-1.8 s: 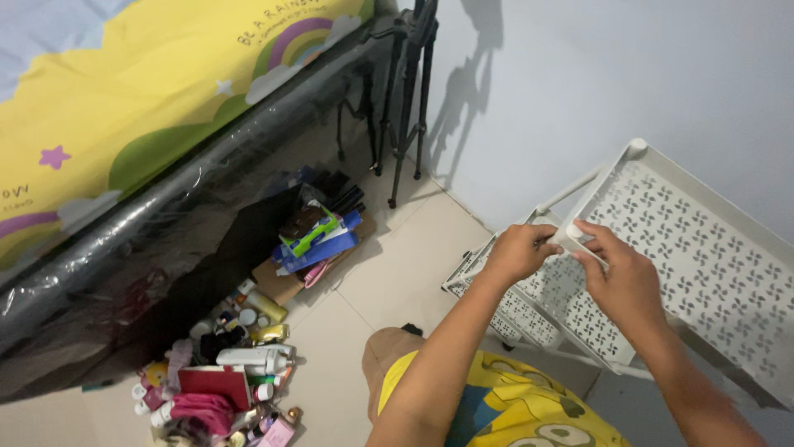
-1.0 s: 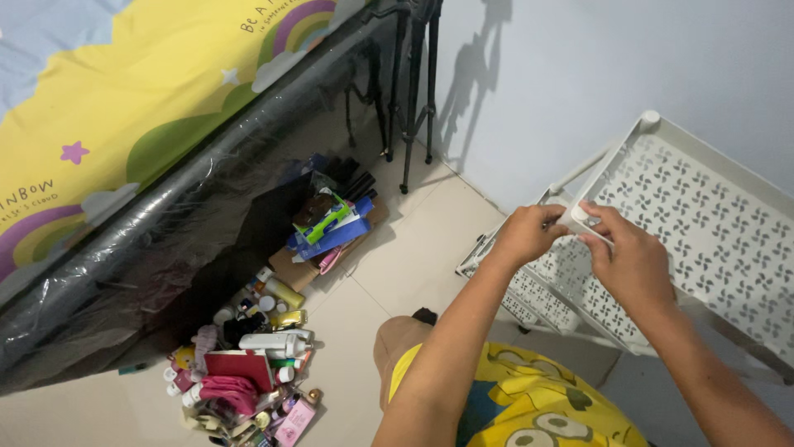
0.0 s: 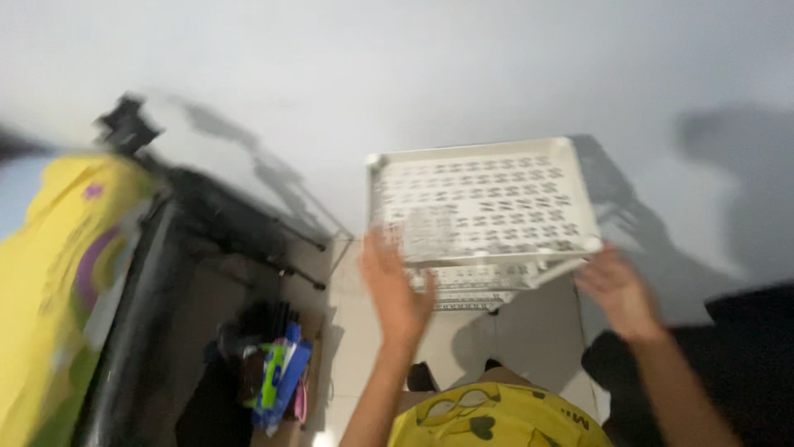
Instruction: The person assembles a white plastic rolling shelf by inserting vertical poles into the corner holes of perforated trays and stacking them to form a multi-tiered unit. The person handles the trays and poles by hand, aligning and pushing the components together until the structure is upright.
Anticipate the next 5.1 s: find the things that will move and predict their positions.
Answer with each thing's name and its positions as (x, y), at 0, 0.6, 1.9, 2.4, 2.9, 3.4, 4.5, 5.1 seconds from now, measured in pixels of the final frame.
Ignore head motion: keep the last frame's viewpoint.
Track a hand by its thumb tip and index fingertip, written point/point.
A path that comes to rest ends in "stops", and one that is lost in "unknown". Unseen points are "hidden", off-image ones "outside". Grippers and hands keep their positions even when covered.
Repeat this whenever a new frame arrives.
white perforated tray with hooks and capped corners: (478, 205) (485, 206) (451, 256) (447, 257) (436, 255) (413, 273) (435, 243) (440, 241)
white tiered rolling shelf frame: (478, 276) (452, 281) (466, 307) (457, 305) (439, 307) (431, 313) (408, 309) (415, 310)
left hand: (428, 272)/(399, 232) (563, 265)/(573, 263) (543, 296)/(550, 261) (530, 298)/(545, 265) (531, 303)/(533, 271) (458, 328)/(396, 294) (482, 357)/(485, 343) (481, 364)/(479, 347)
right hand: (607, 254)/(598, 240) (571, 270)/(558, 264) (532, 284)/(514, 279) (520, 291)/(505, 280) (514, 290)/(497, 287) (520, 289)/(511, 293) (504, 312)/(488, 323) (514, 287)/(487, 287)

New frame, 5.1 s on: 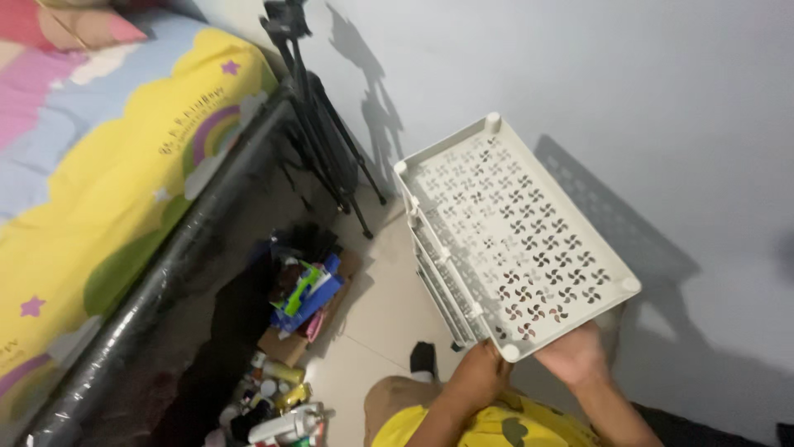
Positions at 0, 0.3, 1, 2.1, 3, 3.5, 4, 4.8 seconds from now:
white perforated tray with hooks and capped corners: (515, 236) (514, 230) (501, 232) (491, 218) (502, 236) (483, 217) (522, 199) (516, 216)
white tiered rolling shelf frame: (462, 288) (458, 283) (451, 282) (437, 267) (431, 266) (456, 293) (449, 294) (449, 294)
left hand: (510, 362)/(514, 346) (509, 353)/(514, 336) (513, 360)/(511, 330) (399, 186)/(400, 169) (428, 175)/(444, 155) (471, 168)/(477, 164) (431, 135)/(440, 127) (445, 210)/(401, 162)
right hand: (570, 309)/(542, 297) (567, 303)/(538, 293) (608, 292)/(551, 275) (423, 159)/(424, 140) (452, 124)/(474, 139) (447, 126)/(467, 145) (569, 82)/(571, 108) (570, 308)/(559, 304)

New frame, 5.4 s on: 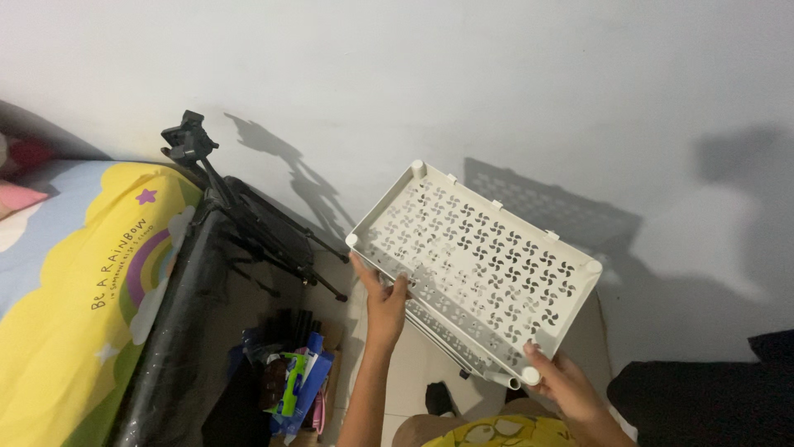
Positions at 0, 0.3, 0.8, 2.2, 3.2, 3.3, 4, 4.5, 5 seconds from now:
white perforated tray with hooks and capped corners: (474, 268) (470, 267) (473, 270) (463, 265) (535, 245) (535, 248) (511, 262) (518, 258) (500, 210)
white tiered rolling shelf frame: (457, 335) (457, 335) (448, 325) (438, 332) (510, 300) (503, 301) (491, 285) (490, 275) (509, 255)
left hand: (402, 274)/(347, 252) (488, 374)/(477, 348) (518, 391)/(520, 372) (563, 325)/(581, 267) (451, 323)/(453, 304) (450, 324)/(451, 308) (438, 327)/(432, 314) (450, 337)/(447, 320) (488, 292)/(488, 276)
right hand: (529, 347)/(522, 354) (534, 364)/(529, 364) (536, 371)/(530, 365) (572, 292)/(562, 275) (589, 223)/(573, 196) (513, 286)/(487, 252) (440, 327)/(420, 310) (461, 332)/(445, 320) (497, 289)/(485, 272)

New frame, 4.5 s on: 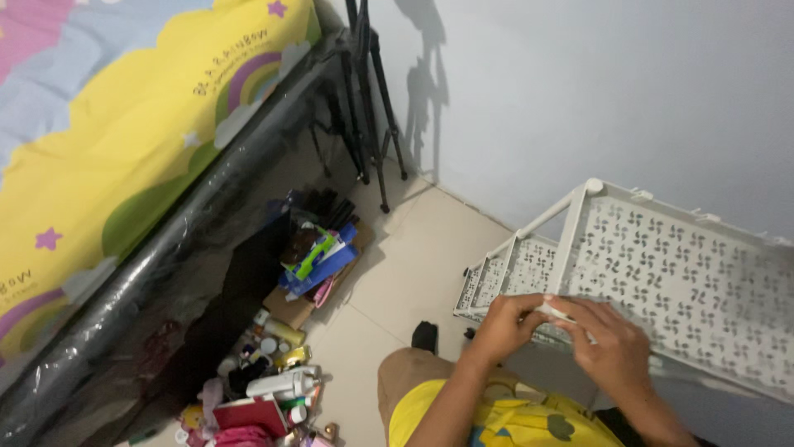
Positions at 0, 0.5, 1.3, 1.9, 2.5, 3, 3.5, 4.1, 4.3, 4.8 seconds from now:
white perforated tray with hooks and capped corners: (682, 286) (684, 231) (685, 245) (709, 345) (716, 365) (728, 354) (718, 371) (691, 261) (695, 225) (705, 227)
white tiered rolling shelf frame: (536, 283) (546, 283) (558, 302) (557, 343) (561, 347) (564, 348) (566, 333) (617, 298) (617, 277) (635, 281)
left hand: (545, 317)/(551, 301) (601, 299)/(607, 285) (607, 304)/(606, 291) (566, 267)/(572, 249) (590, 290)/(595, 277) (578, 288)/(584, 273) (608, 337)/(601, 274) (578, 196)/(572, 189) (578, 177)/(571, 180) (603, 201)/(566, 172)
right hand: (561, 319)/(553, 300) (616, 301)/(615, 280) (604, 211)/(639, 172) (588, 313)/(623, 262) (621, 254)/(654, 216) (614, 267)/(638, 230) (708, 330)/(763, 326) (696, 360)/(743, 329) (713, 324)/(747, 293) (721, 320)/outside

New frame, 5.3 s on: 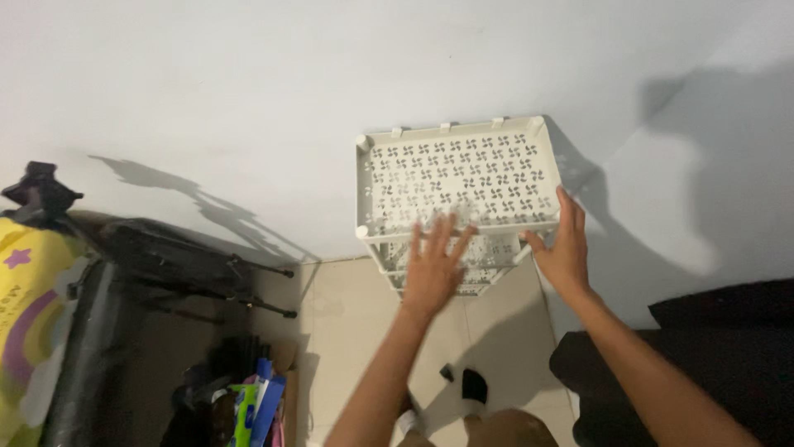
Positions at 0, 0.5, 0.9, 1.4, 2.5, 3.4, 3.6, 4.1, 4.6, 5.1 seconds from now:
white tiered rolling shelf frame: (453, 255) (449, 257) (449, 253) (456, 292) (454, 271) (457, 274) (458, 276) (466, 278) (463, 273) (472, 251)
black caster wheel: (447, 372) (447, 372) (447, 372) (458, 375) (494, 311) (496, 313) (499, 312) (508, 308) (507, 304) (506, 329)
left hand: (463, 268)/(466, 222) (454, 289)/(472, 261) (454, 283)/(474, 273) (479, 296)/(469, 271) (446, 287)/(452, 278) (448, 286)/(454, 277) (451, 287)/(456, 279) (464, 289)/(468, 284) (468, 292)/(472, 275) (446, 275)/(441, 261)
right hand: (524, 235)/(564, 187) (525, 248)/(549, 229) (515, 303)/(523, 294) (456, 386)/(452, 375) (496, 304)/(495, 301) (500, 308)/(493, 304) (503, 306)/(496, 303) (507, 302)/(502, 301) (507, 309)/(513, 299) (521, 277)/(538, 262)

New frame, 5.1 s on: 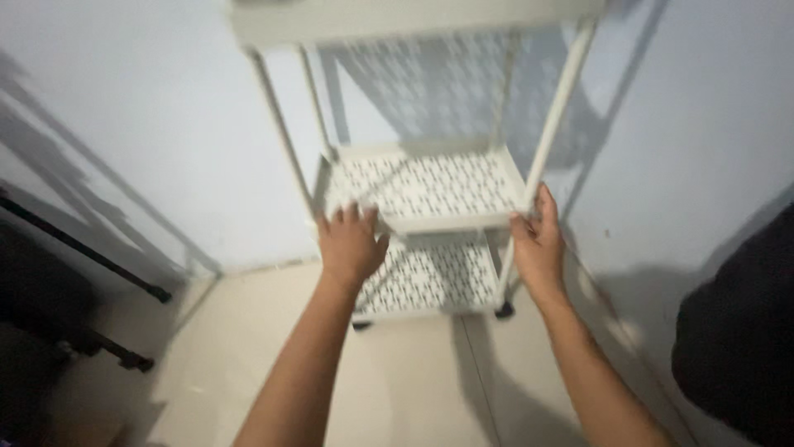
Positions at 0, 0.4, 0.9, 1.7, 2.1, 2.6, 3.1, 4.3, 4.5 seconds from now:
white tiered rolling shelf frame: (422, 180) (420, 91) (465, 120) (466, 132) (475, 131) (482, 122) (473, 126) (454, 169) (423, 178)
black caster wheel: (504, 310) (488, 299) (494, 301) (509, 293) (509, 293) (509, 293) (509, 293) (509, 293) hidden
left hand: (382, 239)/(372, 212) (352, 213)/(357, 195) (364, 227)/(360, 227) (382, 227)/(374, 228) (415, 284)/(395, 257) (416, 274)/(417, 259) (415, 271)/(413, 258) (388, 243)/(379, 225) (373, 226)/(357, 208)
right hand: (514, 220)/(540, 187) (513, 173)/(521, 158) (569, 135)/(579, 118) (586, 122)/(593, 105) (599, 118)/(609, 104) (630, 102)/(637, 84) (611, 116)/(635, 93) (422, 230)/(433, 211) (374, 235)/(377, 205)

